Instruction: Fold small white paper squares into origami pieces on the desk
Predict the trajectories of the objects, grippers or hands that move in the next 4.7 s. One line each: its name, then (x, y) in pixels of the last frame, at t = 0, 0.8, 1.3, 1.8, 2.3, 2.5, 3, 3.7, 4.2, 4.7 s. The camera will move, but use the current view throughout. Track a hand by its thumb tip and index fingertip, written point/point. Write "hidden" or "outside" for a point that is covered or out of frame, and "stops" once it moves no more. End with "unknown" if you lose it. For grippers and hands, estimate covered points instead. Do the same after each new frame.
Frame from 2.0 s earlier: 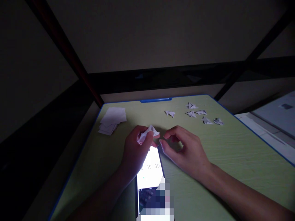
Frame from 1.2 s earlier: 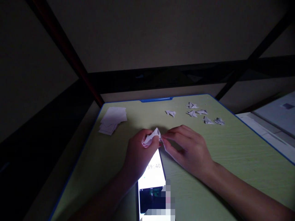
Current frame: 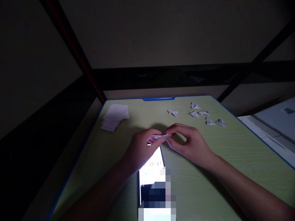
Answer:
folded white paper origami piece: (160, 136) (168, 132) (167, 133) (161, 135) (161, 134) (160, 133) (164, 133) (165, 133) (167, 134) (168, 135)
left hand: (163, 140)/(162, 134) (148, 126)/(148, 122) (149, 128)/(150, 125) (159, 134)/(158, 126) (158, 135)/(161, 133) (161, 138)/(163, 131) (164, 140)/(164, 129) (163, 140)/(165, 127) (165, 142)/(165, 130) (166, 141)/(166, 131)
right hand: (168, 138)/(165, 137) (183, 127)/(175, 122) (174, 138)/(170, 131) (168, 142)/(163, 131) (166, 140)/(167, 127) (168, 136)/(173, 130) (170, 134)/(174, 133) (171, 134)/(175, 130) (171, 134)/(173, 131) (170, 136)/(175, 134)

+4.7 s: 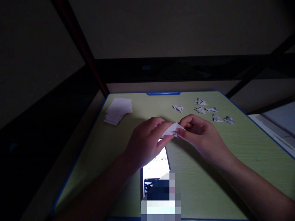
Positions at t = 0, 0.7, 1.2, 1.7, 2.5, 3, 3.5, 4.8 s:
left hand: (171, 136)/(172, 126) (175, 140)/(173, 129) (169, 135)/(172, 131) (166, 133)/(169, 128) (166, 134)/(169, 130) (173, 139)/(176, 130) (168, 134)/(172, 131) (166, 133)/(166, 132)
right hand: (175, 130)/(181, 129) (174, 134)/(184, 132) (174, 134)/(182, 131) (178, 132)/(181, 128) (175, 133)/(178, 125) (176, 130)/(180, 125) (176, 130)/(178, 125) (174, 131)/(174, 129)

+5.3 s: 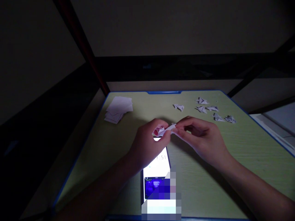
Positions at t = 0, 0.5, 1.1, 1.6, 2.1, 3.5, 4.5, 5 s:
folded white paper origami piece: (169, 128) (168, 130) (169, 130) (171, 127) (173, 127) (168, 127) (165, 124) (164, 124)
left hand: (168, 132)/(169, 129) (168, 133)/(169, 135) (170, 134)/(168, 140) (169, 131)/(168, 130) (170, 130)/(168, 130) (170, 126)/(172, 132) (169, 130)/(172, 131) (169, 130)/(171, 132)
right hand: (174, 130)/(175, 129) (175, 132)/(174, 130) (174, 133)/(175, 134) (176, 128)/(177, 127) (178, 127)/(176, 132) (173, 137)/(168, 129) (175, 132)/(172, 132) (174, 135)/(171, 134)

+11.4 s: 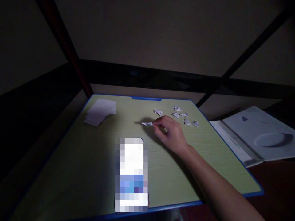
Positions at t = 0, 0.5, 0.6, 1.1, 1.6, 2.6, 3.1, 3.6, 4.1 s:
folded white paper origami piece: (148, 124) (149, 123) (150, 122) (149, 124) (149, 122) (150, 123) (142, 127) (146, 130) (147, 130)
right hand: (156, 126)/(152, 127) (157, 125)/(153, 126) (157, 124)/(154, 124) (160, 127)/(157, 124) (151, 127)/(151, 120) (155, 122)/(156, 118) (151, 132)/(153, 126) (152, 134)/(150, 131) (154, 135)/(152, 133)

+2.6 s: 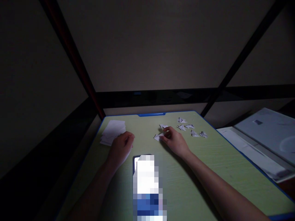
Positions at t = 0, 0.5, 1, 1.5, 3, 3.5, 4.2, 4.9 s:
folded white paper origami piece: (158, 138) (152, 144) (155, 146) (156, 146) (158, 148) stops
left hand: (133, 136)/(133, 142) (149, 148)/(150, 145) (147, 149)/(151, 147) (153, 151)/(154, 145) (157, 153)/(156, 153) (151, 152)/(153, 153) (153, 154)/(153, 157) (157, 155)/(157, 150)
right hand: (162, 136)/(163, 132) (161, 148)/(161, 142) (162, 150)/(159, 147) (163, 150)/(161, 149) (161, 151)/(159, 151) (161, 152)/(159, 145) (159, 154)/(156, 151) (158, 152)/(157, 151)

